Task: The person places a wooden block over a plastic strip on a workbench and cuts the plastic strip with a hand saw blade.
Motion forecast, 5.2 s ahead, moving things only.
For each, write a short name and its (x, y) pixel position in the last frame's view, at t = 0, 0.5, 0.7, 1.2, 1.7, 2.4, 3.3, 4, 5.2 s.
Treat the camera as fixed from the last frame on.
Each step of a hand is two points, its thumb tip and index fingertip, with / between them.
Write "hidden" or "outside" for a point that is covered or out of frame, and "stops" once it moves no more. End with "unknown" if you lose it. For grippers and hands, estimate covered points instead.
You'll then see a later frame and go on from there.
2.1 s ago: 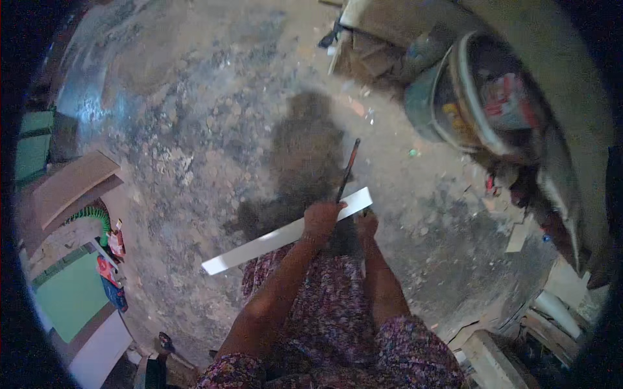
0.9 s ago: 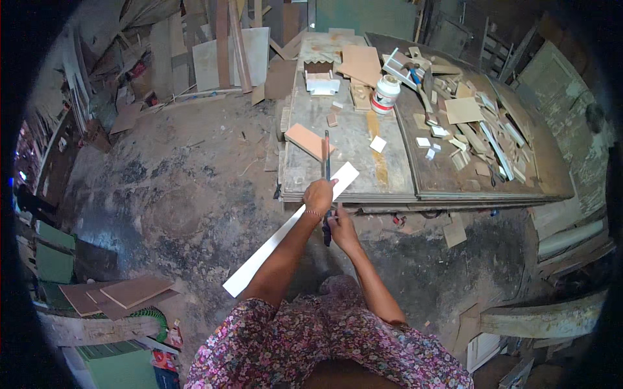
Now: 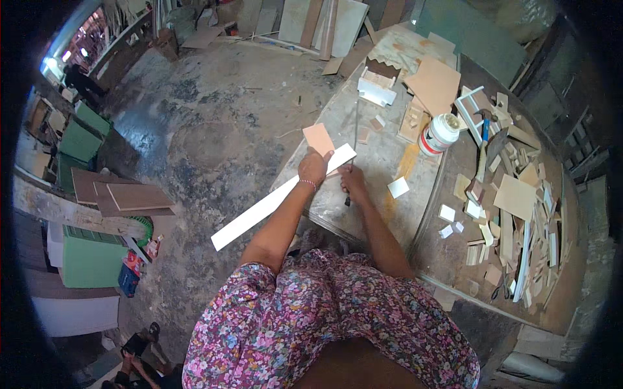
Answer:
long white plastic strip: (284, 194) (293, 185) (295, 190) (298, 183) (299, 186) stops
hand saw blade: (354, 148) (373, 170) (390, 167) (391, 163) (378, 170) (358, 176) stops
left hand: (331, 154)/(312, 154) (351, 164)/(334, 155) (355, 170)/(339, 161) (352, 184)/(348, 167) (353, 184)/(352, 170) (354, 183)/(352, 170) (352, 184)/(353, 170) stops
right hand: (340, 164)/(342, 170) (361, 183)/(363, 190) (375, 176)/(373, 185) (370, 179)/(371, 188) (374, 186)/(381, 178) (360, 212)/(369, 186) stops

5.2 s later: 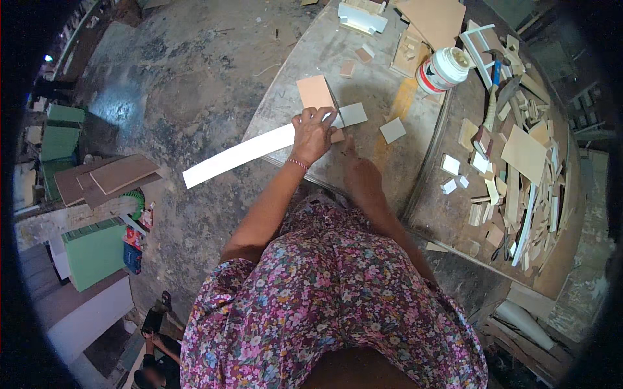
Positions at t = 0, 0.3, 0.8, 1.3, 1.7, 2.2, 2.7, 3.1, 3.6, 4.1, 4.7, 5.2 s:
hand saw blade: (342, 121) (340, 116) (340, 114) (340, 117) (341, 118) (340, 115) (339, 108) stops
right hand: (349, 165)/(355, 135) (346, 156)/(352, 129) (345, 153)/(351, 129) (345, 158)/(351, 135) (342, 155)/(350, 134) (345, 150)/(350, 124) (342, 137)/(349, 113) (340, 137)/(347, 111) (339, 147)/(347, 125) (340, 151)/(348, 131) (338, 131)/(346, 110) (341, 143)/(347, 122)

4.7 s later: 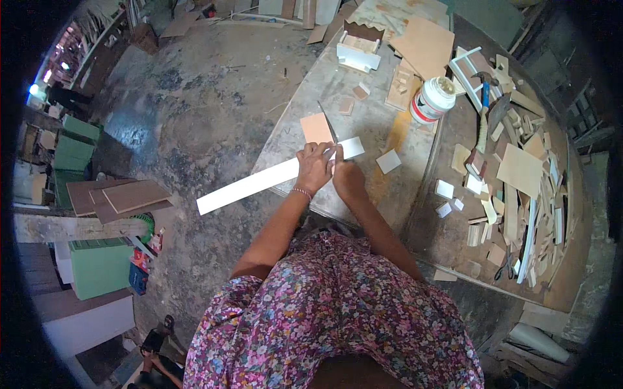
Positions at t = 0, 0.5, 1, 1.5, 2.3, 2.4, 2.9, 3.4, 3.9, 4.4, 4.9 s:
right hand: (336, 165)/(343, 145) (339, 176)/(344, 156) (339, 181)/(346, 163) (341, 180)/(345, 157) (347, 189)/(351, 169) (343, 179)/(348, 156) (346, 184)/(350, 160) (343, 183)/(347, 164) (342, 184)/(346, 163) (347, 185)/(349, 161) (341, 172)/(346, 149)

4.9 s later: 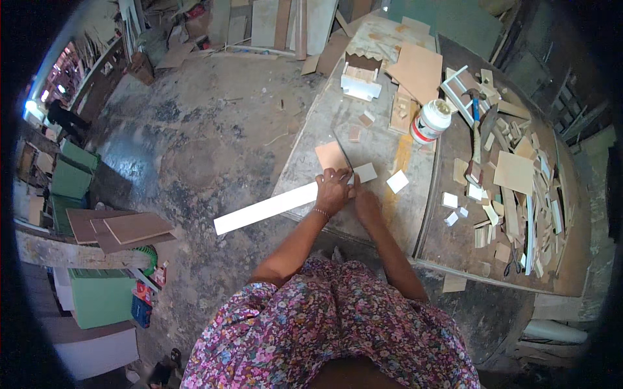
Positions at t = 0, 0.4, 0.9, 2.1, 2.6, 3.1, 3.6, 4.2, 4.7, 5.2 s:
left hand: (350, 189)/(351, 174) (348, 190)/(350, 174) (349, 189)/(351, 174) (346, 188)/(345, 174) (347, 202)/(344, 173) (350, 202)/(348, 172) (352, 193)/(349, 165) (347, 180)/(348, 165) stops

